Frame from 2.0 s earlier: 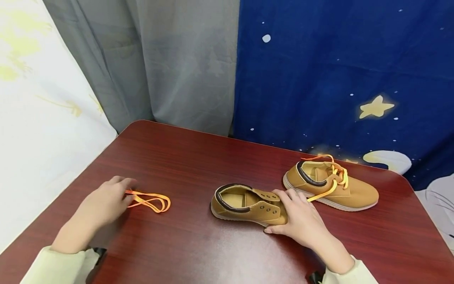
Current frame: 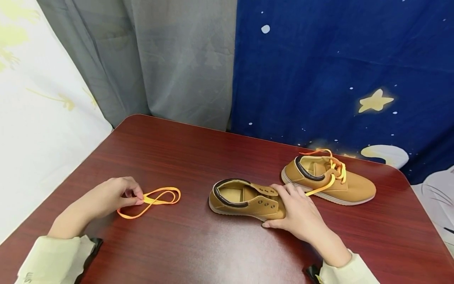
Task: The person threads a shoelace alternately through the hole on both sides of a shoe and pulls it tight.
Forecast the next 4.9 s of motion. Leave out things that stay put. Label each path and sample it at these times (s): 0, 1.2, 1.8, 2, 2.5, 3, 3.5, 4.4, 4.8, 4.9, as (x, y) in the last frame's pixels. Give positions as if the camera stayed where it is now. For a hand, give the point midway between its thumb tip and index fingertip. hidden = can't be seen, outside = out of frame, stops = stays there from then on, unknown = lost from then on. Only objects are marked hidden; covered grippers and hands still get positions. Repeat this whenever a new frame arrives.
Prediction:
tan leather shoe: (257, 204) (257, 204) (257, 204) (256, 203) (255, 203) (250, 193) (250, 190) (252, 191) stops
orange shoelace: (150, 200) (153, 197) (177, 207) (183, 212) (176, 196) (162, 202) (161, 204) (164, 206) stops
left hand: (137, 204) (138, 188) (172, 206) (186, 212) (223, 212) (249, 213) (256, 207) (256, 203) stops
right hand: (264, 206) (263, 206) (263, 206) (263, 206) (271, 204) (264, 195) (260, 194) stops

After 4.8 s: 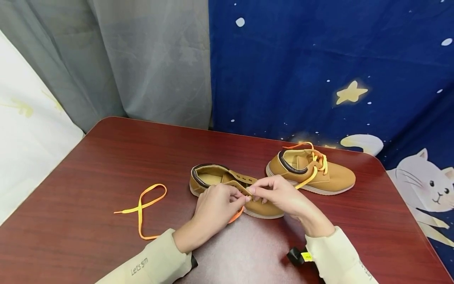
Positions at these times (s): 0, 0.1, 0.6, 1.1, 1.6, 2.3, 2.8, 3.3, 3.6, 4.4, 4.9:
orange shoelace: (140, 216) (140, 216) (188, 235) (196, 227) (197, 227) (207, 219) (217, 212) (218, 213) (211, 214) (216, 220) (216, 218)
left hand: (243, 200) (242, 201) (233, 187) (229, 196) (229, 196) (228, 196) (228, 196) (230, 196) (234, 177) (245, 182) (249, 178)
right hand: (245, 195) (245, 195) (246, 190) (248, 180) (243, 189) (248, 178) (260, 165) (268, 156) (263, 164) (254, 173) (258, 167)

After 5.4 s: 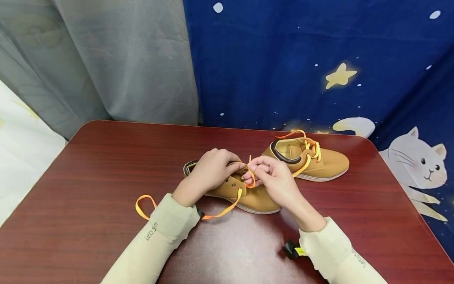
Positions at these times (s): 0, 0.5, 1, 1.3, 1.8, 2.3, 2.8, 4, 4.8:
orange shoelace: (211, 218) (212, 218) (212, 217) (212, 217) (214, 217) (215, 217) (215, 217) (219, 215) (223, 203)
left hand: (239, 167) (239, 166) (239, 166) (239, 167) (242, 169) (243, 169) (240, 159) (239, 149) (244, 128)
right hand: (246, 167) (241, 179) (243, 182) (243, 182) (243, 180) (244, 179) (248, 173) (244, 176) (245, 177)

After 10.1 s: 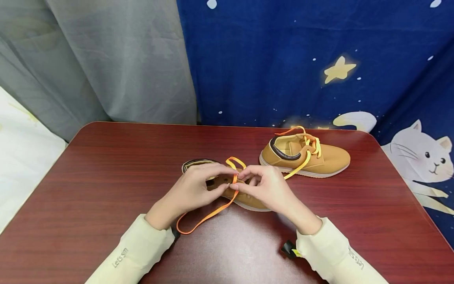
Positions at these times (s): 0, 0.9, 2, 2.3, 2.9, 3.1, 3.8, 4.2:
left hand: (229, 180) (217, 181) (222, 186) (222, 185) (221, 183) (223, 190) (223, 177) (223, 178)

